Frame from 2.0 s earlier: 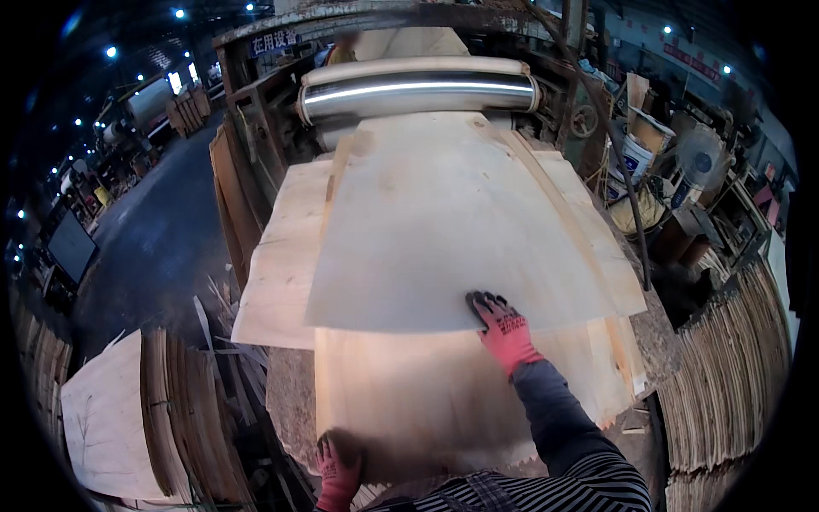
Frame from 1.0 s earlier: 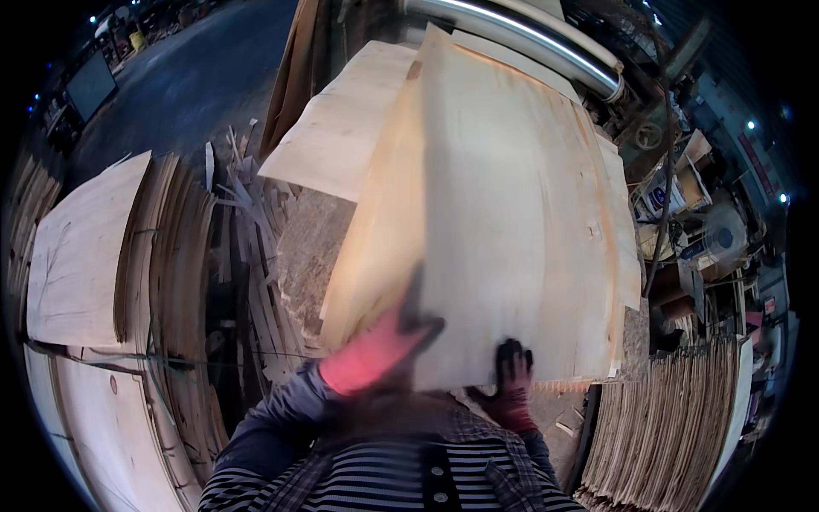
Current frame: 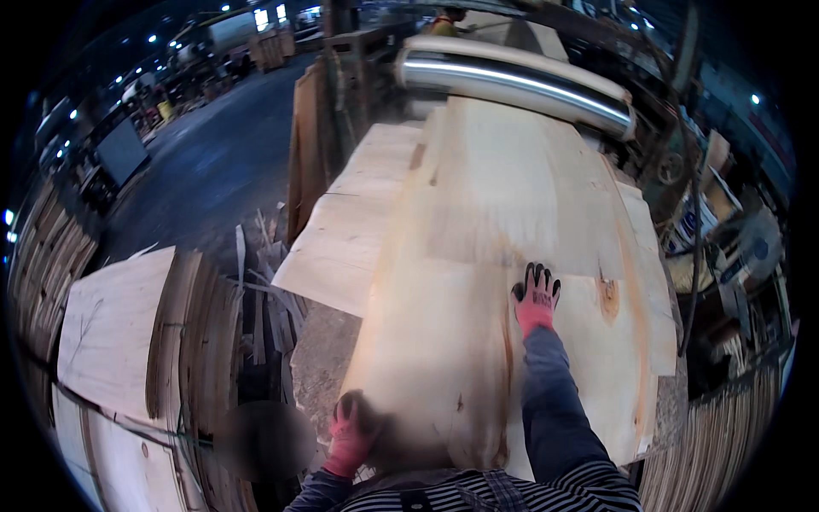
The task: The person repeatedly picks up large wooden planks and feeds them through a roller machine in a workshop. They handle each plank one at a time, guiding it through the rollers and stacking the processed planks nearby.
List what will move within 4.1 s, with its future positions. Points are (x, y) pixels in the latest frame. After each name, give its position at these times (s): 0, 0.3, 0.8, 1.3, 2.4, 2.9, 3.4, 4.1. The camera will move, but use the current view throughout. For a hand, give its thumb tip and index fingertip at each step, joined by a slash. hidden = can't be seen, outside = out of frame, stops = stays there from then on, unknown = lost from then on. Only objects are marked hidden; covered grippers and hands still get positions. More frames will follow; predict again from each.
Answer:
pale veneer sheet with tan band: (522, 186) (473, 162) (473, 162) hidden hidden hidden hidden hidden
veneer sheet with large brown knot: (499, 339) (499, 339) (485, 373) (508, 240) hidden hidden hidden hidden
notched veneer sheet with brown streaks: hidden hidden (361, 402) (361, 402) (457, 407) (549, 308) (531, 223) (546, 185)
left hand: (382, 423)/(354, 395) (376, 427)/(366, 397) outside/(425, 500) (360, 433)/(348, 406) (444, 477)/(445, 429) (398, 386)/(409, 361) (412, 433)/(451, 412) (429, 478)/(456, 446)
right hand: (513, 289)/(528, 270) (487, 434)/(505, 397) (521, 496)/(541, 473) (502, 380)/(505, 350) (484, 488)/(499, 460) (487, 481)/(483, 465) (500, 298)/(487, 288) (509, 435)/(528, 409)

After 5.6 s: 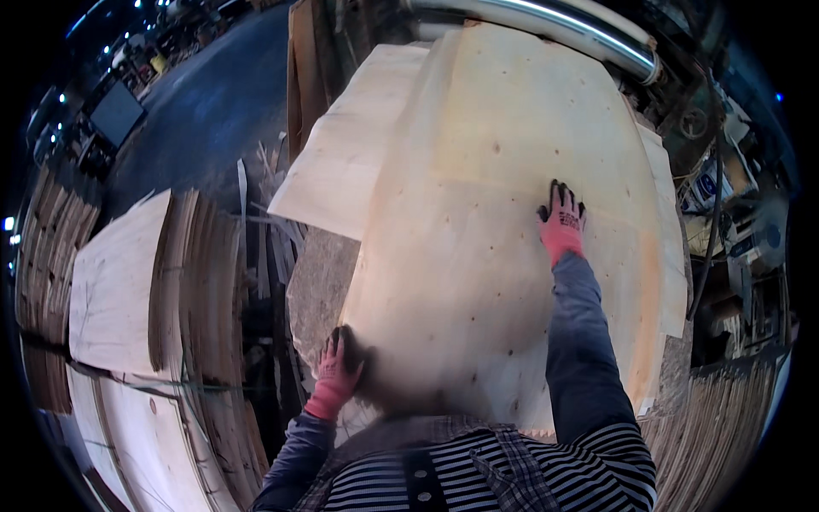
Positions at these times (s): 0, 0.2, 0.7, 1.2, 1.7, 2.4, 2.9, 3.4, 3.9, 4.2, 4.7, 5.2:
yellowish veneer sheet with small knots: (537, 122) (486, 105) (486, 105) hidden hidden hidden hidden hidden hidden hidden hidden hidden
bundle of pinkish veneer sheets: (119, 284) (119, 284) (119, 284) (119, 284) (119, 284) (119, 284) (119, 284) (119, 284) (118, 306) (120, 300) stops
left hand: (362, 362)/(340, 330) (361, 366)/(344, 335) (350, 345)/(338, 316) (352, 363)/(342, 320) (370, 337)/(361, 304) (366, 335)/(354, 310) (366, 333)/(358, 310) (250, 400)/(227, 391) (162, 366)/(157, 362) (160, 372)/(151, 358) (146, 372)/(137, 365) (135, 379)/(137, 371)
right hand: (548, 212)/(557, 185) (491, 300)/(507, 266) (455, 424)/(486, 388) (451, 430)/(475, 405) (484, 409)/(492, 384) (477, 410)/(484, 384) (479, 407)/(487, 380) (388, 377)/(375, 340) (277, 421)/(265, 388) (273, 419)/(273, 391) (240, 365)/(236, 343) (237, 324)/(238, 301)

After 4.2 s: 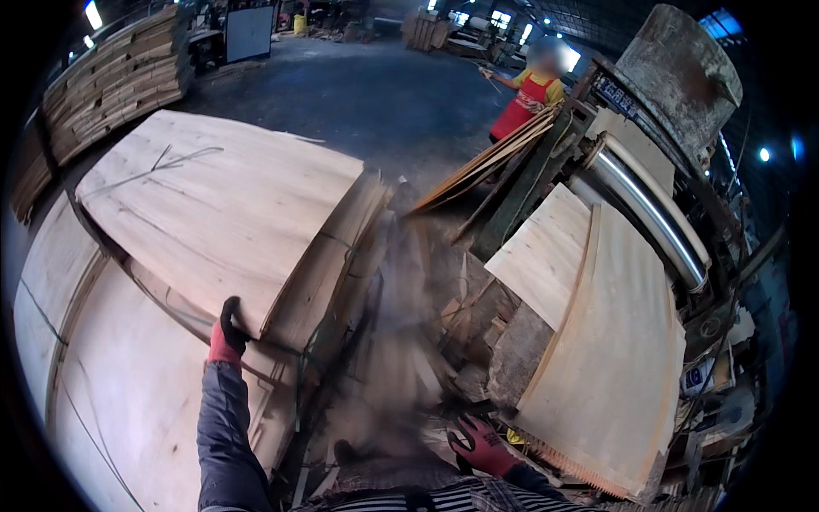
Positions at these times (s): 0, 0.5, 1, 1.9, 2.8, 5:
bundle of pinkish veneer sheets: (224, 205) (226, 198) (230, 198) (228, 194) (222, 191) (234, 335)
left hand: (238, 325)/(236, 301) (222, 313)/(211, 295) (202, 311)/(204, 300) (204, 290)/(209, 284) (197, 290)/(204, 283) outside
right hand: (453, 445)/(460, 419) (416, 383)/(416, 360) (433, 344)/(434, 322) (544, 409)/(570, 404) (544, 408)/(567, 405) (397, 338)/(405, 306)

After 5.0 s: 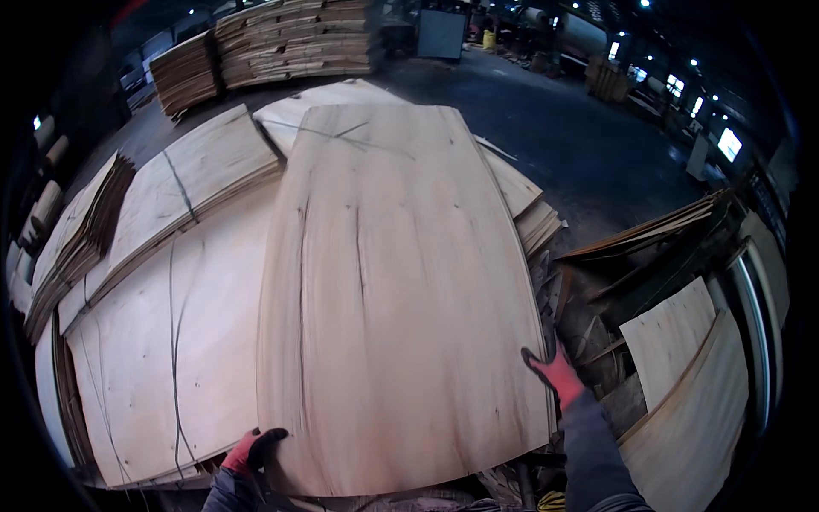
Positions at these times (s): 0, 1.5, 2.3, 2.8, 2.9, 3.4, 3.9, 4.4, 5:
bundle of pinkish veneer sheets: (397, 288) (397, 343) (415, 340) (467, 403) (486, 427) (685, 465) (679, 479) (672, 477) (678, 469)
left hand: (279, 433)/(281, 434) (272, 509)/(271, 499) (256, 444)/(267, 452) (258, 435)/(266, 435) (257, 433)/(265, 430) (465, 430)/(460, 412) (590, 448)/(602, 420) (578, 468)/(596, 449) (604, 463)/(610, 450)
right hand: (532, 359)/(551, 334) (514, 430)/(538, 411) (536, 395)/(534, 387) (571, 454)/(569, 450) (582, 477)/(573, 474) unknown

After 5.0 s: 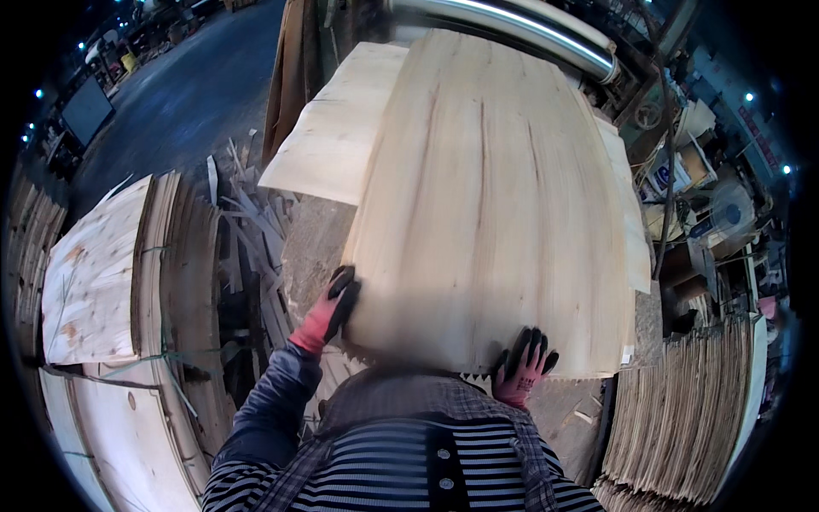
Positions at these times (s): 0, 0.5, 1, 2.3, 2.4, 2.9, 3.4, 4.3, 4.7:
bundle of pinkish veneer sheets: (486, 192) (549, 341) stops
veneer sheet with long dark cracks: (486, 192) (508, 205) (520, 180) (529, 174) stops
left hand: (352, 293)/(352, 274) (390, 234)/(403, 188) (358, 323)/(346, 302) (357, 308)/(356, 289) (355, 308)/(354, 290) stops
right hand: (499, 370)/(530, 341) (528, 366)/(547, 336) (555, 351)/(577, 316) (503, 330)/(512, 303) stops

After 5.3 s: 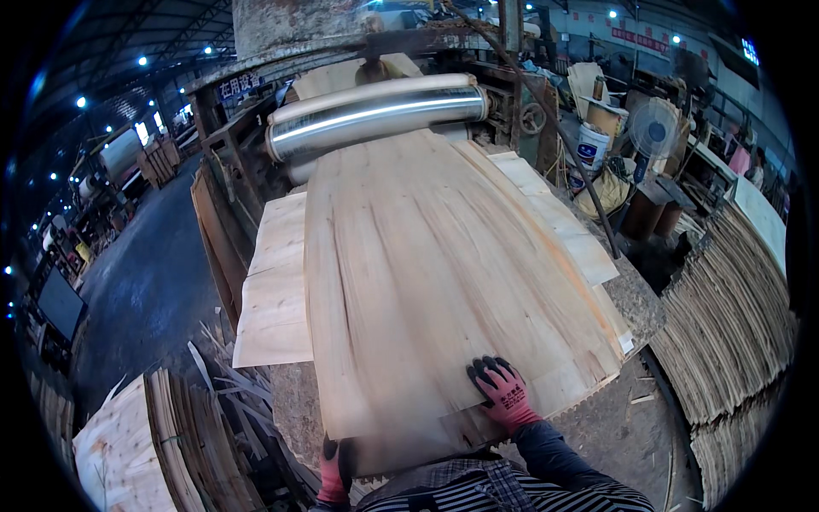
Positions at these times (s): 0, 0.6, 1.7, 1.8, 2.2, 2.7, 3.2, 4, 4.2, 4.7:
veneer sheet with long dark cracks: (433, 266) (433, 266) (435, 266) (440, 269) (455, 271) (449, 270) (461, 272) (445, 268) (431, 265) (391, 272)
left hand: (346, 440)/(342, 429) (347, 439)/(341, 427) (344, 439)/(341, 429) (343, 439)/(340, 429) (347, 431)/(340, 420) (358, 422)/(345, 409) (366, 413)/(346, 397) (342, 438)/(339, 427) (346, 440)/(342, 430) (359, 435)/(352, 424)

